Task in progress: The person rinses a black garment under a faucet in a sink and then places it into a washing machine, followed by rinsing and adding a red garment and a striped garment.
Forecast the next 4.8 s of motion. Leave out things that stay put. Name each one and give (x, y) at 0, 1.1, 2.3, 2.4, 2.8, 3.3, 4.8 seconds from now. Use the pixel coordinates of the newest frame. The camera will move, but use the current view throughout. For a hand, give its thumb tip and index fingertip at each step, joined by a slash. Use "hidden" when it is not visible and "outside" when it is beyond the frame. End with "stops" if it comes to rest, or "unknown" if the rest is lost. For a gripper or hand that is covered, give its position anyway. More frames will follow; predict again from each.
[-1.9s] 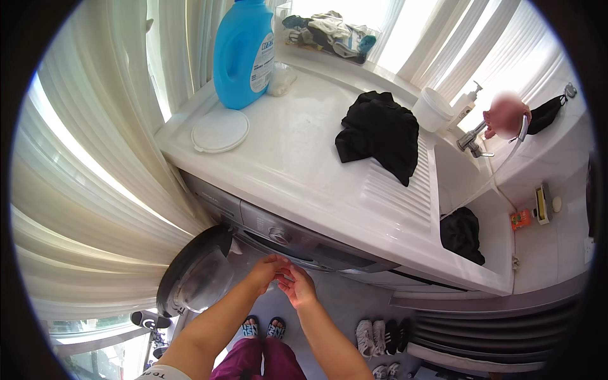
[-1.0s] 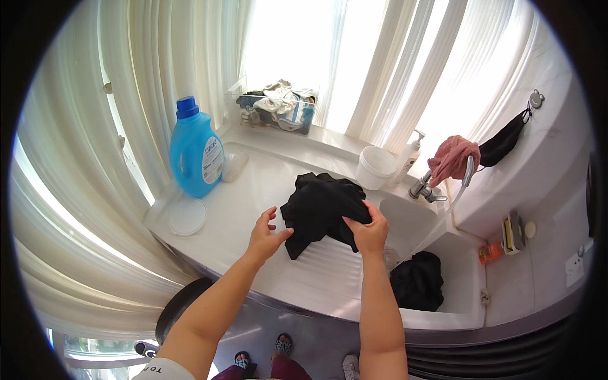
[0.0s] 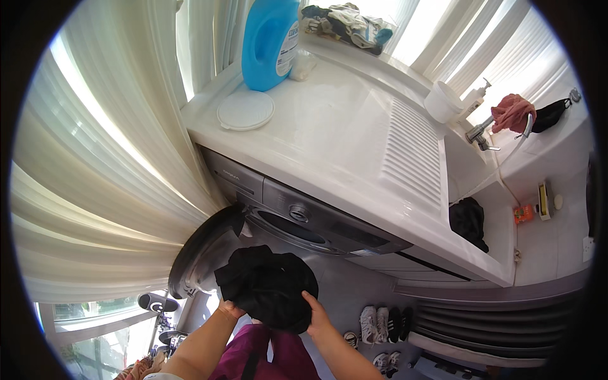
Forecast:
black garment: (269, 287) (289, 232) hidden hidden hidden hidden hidden
black garment: (467, 222) (467, 222) (467, 222) (467, 222) (467, 222) (469, 223) (445, 214)
left hand: (242, 270)/(259, 266) (281, 226)/(276, 228) (285, 212)/(285, 208) (279, 223)/(280, 220) (313, 258)/(312, 253) (466, 211)/(458, 200) (440, 192)/(442, 182)
right hand: (303, 292)/(290, 290) (292, 237)/(299, 236) (291, 218)/(291, 215) (284, 235)/(283, 232) (307, 267)/(303, 261) (474, 214)/(479, 202) (466, 196)/(461, 188)

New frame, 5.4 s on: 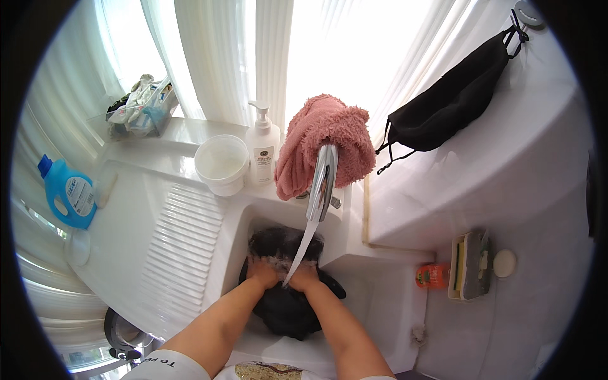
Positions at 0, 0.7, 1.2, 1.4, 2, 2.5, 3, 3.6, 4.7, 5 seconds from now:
black garment: (288, 290) (288, 286) (285, 286) (288, 296) (288, 295) (293, 290) (290, 292) (284, 266) (292, 288) (292, 289)
left hand: (279, 272)/(276, 252) (277, 255)/(267, 236) (274, 245)/(266, 248) (279, 279)/(267, 282) (286, 260)/(276, 265) (287, 283)/(277, 261) (303, 299)/(273, 268) (264, 243)/(288, 242) (295, 297)/(290, 270) (295, 292)/(288, 270)
right hand: (283, 275)/(284, 258) (289, 256)/(302, 235) (284, 250)/(292, 252) (292, 288)/(301, 267) (283, 286)/(294, 279) (317, 259)/(315, 255) (299, 277)/(305, 267) (305, 320)/(302, 292) (285, 315)/(297, 277) unknown

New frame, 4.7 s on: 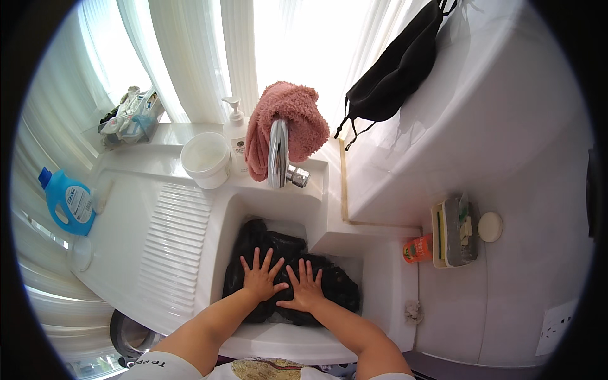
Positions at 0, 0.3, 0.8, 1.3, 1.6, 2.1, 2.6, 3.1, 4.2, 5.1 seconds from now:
black garment: (285, 276) (286, 277) (291, 279) (270, 272) (266, 272) (277, 268) (272, 292) (284, 288) (278, 299) (271, 272)
left hand: (288, 285)/(282, 258) (289, 281)/(281, 260) (265, 277)/(261, 252) (261, 295)/(257, 291) (279, 296)/(269, 287) (269, 261)/(263, 252) (281, 321)/(276, 311) (285, 289)/(268, 262) (259, 293)/(273, 299) (267, 273)/(249, 251)

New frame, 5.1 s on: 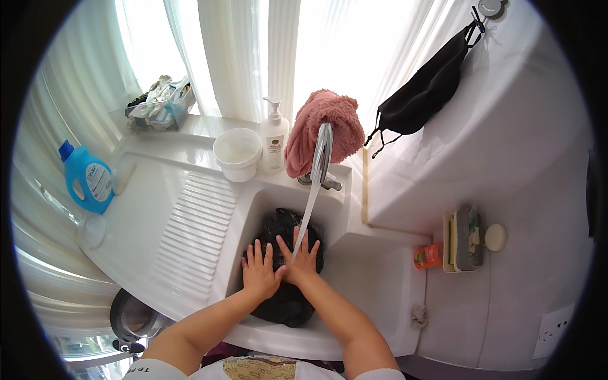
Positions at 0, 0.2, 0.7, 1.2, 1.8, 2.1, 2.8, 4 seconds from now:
black garment: (287, 269) (288, 272) (287, 270) (291, 293) (292, 276) (293, 279) (291, 273) (293, 268)
left hand: (283, 269)/(268, 247) (287, 267)/(275, 252) (286, 285)/(277, 263) (277, 280)/(278, 274) (289, 266)/(279, 244) (288, 258)/(282, 239) (291, 278)/(284, 255) (276, 294)/(282, 282)
right hand: (280, 269)/(278, 239) (280, 267)/(279, 244) (290, 258)/(297, 231) (310, 273)/(319, 282) (283, 286)/(293, 253) (283, 273)/(290, 244) (289, 279)/(298, 255) (311, 305)/(312, 285)

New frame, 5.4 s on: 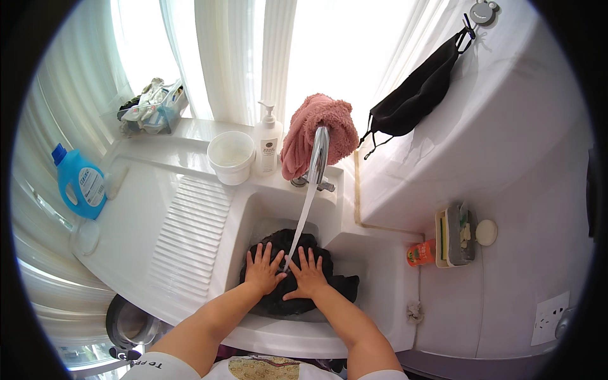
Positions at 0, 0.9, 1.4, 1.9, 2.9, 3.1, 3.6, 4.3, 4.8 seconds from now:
black garment: (293, 275) (295, 273) (295, 276) (324, 272) (306, 284) (307, 282) (328, 263) (303, 290) (306, 289)
left hand: (285, 273)/(282, 250) (275, 261)/(262, 241) (271, 305)/(281, 274) (291, 308)/(291, 259) (281, 307)/(292, 289) (280, 302)/(287, 259) (290, 258)/(291, 241) (280, 284)/(276, 245) (280, 310)/(291, 279)
right hand: (287, 297)/(289, 257) (310, 195)/(330, 178) (316, 299)/(312, 275) (368, 253)/(371, 247) (333, 303)/(335, 292) (340, 290)/(340, 279) (362, 266)/(367, 249) (341, 299)/(355, 272) (300, 297)/(296, 258)

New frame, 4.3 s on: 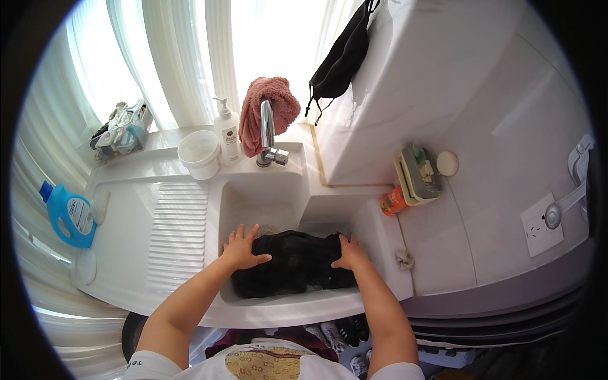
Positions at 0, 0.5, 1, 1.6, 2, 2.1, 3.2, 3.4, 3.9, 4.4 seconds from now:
black garment: (293, 263) (295, 261) (299, 263) (299, 265) (297, 265) (301, 263) (292, 247) (293, 248) (292, 253) (290, 265)
left hand: (269, 260)/(257, 225) (276, 287)/(279, 255) (274, 293)/(285, 270) (270, 285)/(281, 261) (274, 277)/(260, 243) (278, 268)/(273, 247) (268, 238)/(261, 221) (269, 235)/(261, 219) (269, 271)/(253, 235) (247, 260)/(256, 249)
right hand: (331, 265)/(338, 236) (292, 270)/(278, 233) (290, 284)/(286, 248) (284, 270)/(291, 256) (295, 250)/(303, 252) (309, 241)/(313, 246) (267, 256)/(266, 225) (268, 252)/(266, 222) (275, 254)/(279, 225) (317, 282)/(310, 248)

